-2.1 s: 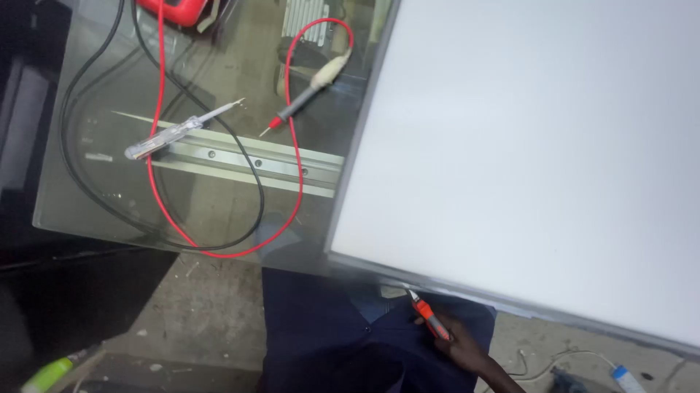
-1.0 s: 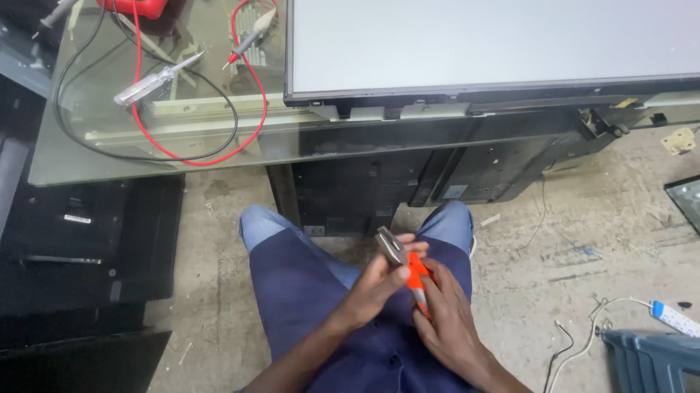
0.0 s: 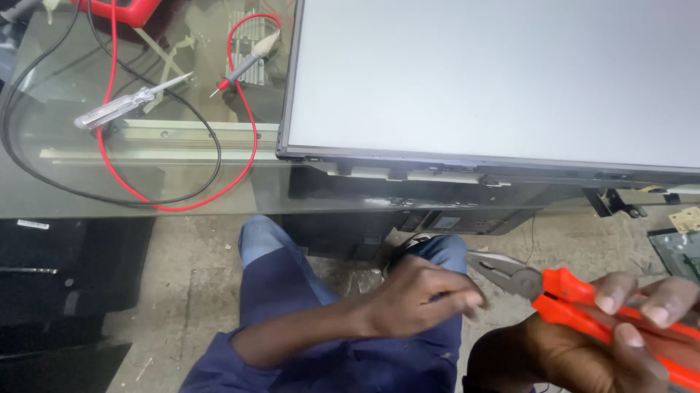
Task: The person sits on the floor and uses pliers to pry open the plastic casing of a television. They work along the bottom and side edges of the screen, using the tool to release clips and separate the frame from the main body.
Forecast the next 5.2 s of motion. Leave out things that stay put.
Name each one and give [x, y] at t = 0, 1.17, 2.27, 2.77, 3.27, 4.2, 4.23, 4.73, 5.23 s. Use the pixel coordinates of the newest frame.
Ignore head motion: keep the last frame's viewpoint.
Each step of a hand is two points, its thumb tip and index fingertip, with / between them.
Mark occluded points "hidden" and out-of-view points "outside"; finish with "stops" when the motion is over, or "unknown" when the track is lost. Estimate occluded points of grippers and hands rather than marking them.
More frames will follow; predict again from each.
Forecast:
orange and grey handled pliers: [585, 305] [620, 318] [483, 344] [558, 306] [534, 286] [520, 281] [520, 280] [524, 284] [536, 291]
left hand: [476, 296]/[484, 305] [290, 190]/[309, 181] [286, 191]/[307, 181] [302, 197]/[305, 183] [292, 194]/[305, 179] [300, 190]/[306, 177] [300, 191]/[306, 177] [301, 193]/[307, 180] [303, 192]/[308, 183]
right hand: [639, 332]/[689, 323] [676, 349]/[686, 271] [504, 352]/[525, 351] [556, 350]/outside [538, 332]/[588, 370] [546, 343]/[575, 361] [545, 346]/[575, 358] [562, 357]/[571, 362] [582, 334]/[586, 325]

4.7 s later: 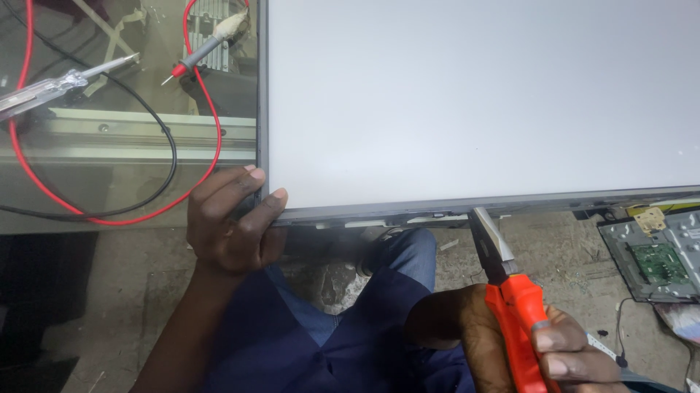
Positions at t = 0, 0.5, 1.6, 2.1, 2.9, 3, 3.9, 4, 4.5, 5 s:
orange and grey handled pliers: [518, 308] [523, 308] [522, 292] [532, 285] [557, 301] [556, 306] [580, 318] [581, 316] [541, 346] [578, 333]
left hand: [273, 211]/[281, 194] [276, 210]/[283, 198] [457, 201]/[424, 190] [440, 195]/[412, 212] [455, 203]/[428, 203] [461, 218]/[437, 208] [457, 234]/[442, 227] [452, 234]/[441, 229] [455, 229]/[433, 248] [472, 242]/[445, 222]
right hand: [563, 392]/outside [570, 353]/[574, 344] [542, 351]/[564, 361] [556, 342]/[587, 351] [577, 368]/[625, 358] [574, 378]/[659, 370] [619, 385]/[640, 334] [616, 374]/[642, 330] outside outside

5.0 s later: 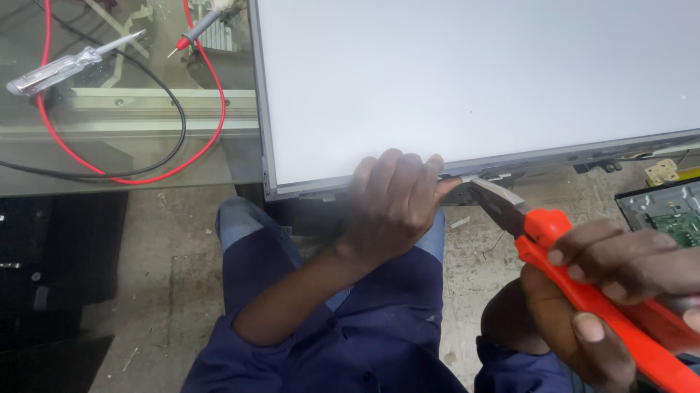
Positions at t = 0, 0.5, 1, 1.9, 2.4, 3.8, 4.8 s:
orange and grey handled pliers: [558, 251] [550, 219] [512, 260] [515, 295] [522, 294] [520, 249] [528, 232]
left hand: [458, 178]/[433, 163] [455, 182]/[432, 164] [453, 173]/[427, 162] [440, 253]/[441, 242] [404, 236]/[416, 226] [465, 166]/[453, 155] [450, 161]/[443, 154]
right hand: [599, 324]/[624, 303] [580, 281]/[604, 241] [522, 307]/[558, 321] [556, 334]/[593, 336] [563, 332]/[613, 328] [521, 300]/[553, 319] [537, 282]/[563, 288]

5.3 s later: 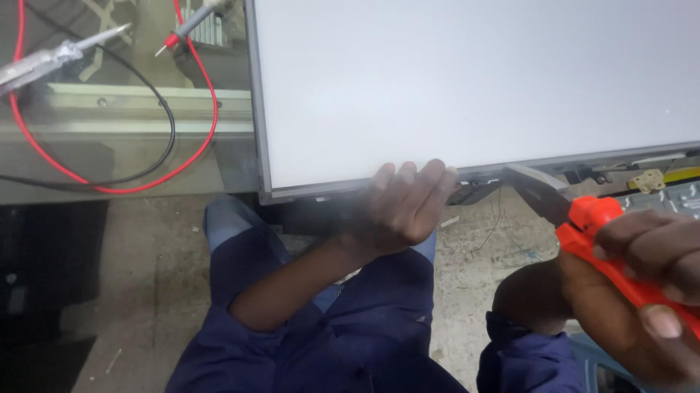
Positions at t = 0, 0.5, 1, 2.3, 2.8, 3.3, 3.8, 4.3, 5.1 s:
orange and grey handled pliers: [602, 238] [562, 302] [475, 287] [397, 280] [394, 277] [484, 291] [456, 283] [478, 262] [477, 263]
left hand: [452, 180]/[446, 171] [476, 177]/[457, 167] [523, 172]/[518, 168] [459, 176]/[455, 170] [448, 176]/[444, 170] [417, 279]/[429, 287] [459, 257]/[439, 276] [426, 212]/[407, 206] [402, 168]/[399, 159]
right hand: [666, 313]/[664, 302] [607, 350]/[648, 339] [479, 293]/[480, 281] [398, 280]/[400, 263] [396, 278]/[400, 259] [494, 318]/[527, 317] [557, 357]/[441, 287] [506, 319]/[489, 300] [507, 332]/[498, 305]

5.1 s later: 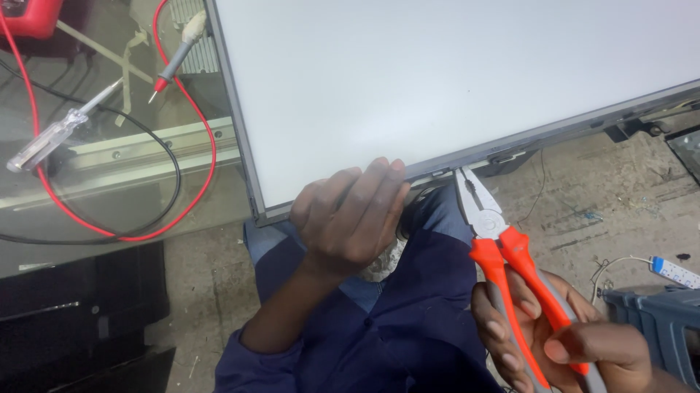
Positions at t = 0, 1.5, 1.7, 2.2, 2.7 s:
orange and grey handled pliers: [509, 267] [575, 290] [543, 298] [516, 309] [506, 314]
left hand: [404, 177]/[400, 166] [388, 166]/[386, 153] [390, 162]/[388, 151] [471, 252]/[476, 228] [464, 254]/[466, 252]
right hand: [551, 348]/[539, 313] [612, 345]/[605, 330] [583, 356]/[571, 332] [553, 370]/[521, 359] [546, 373]/[480, 319]

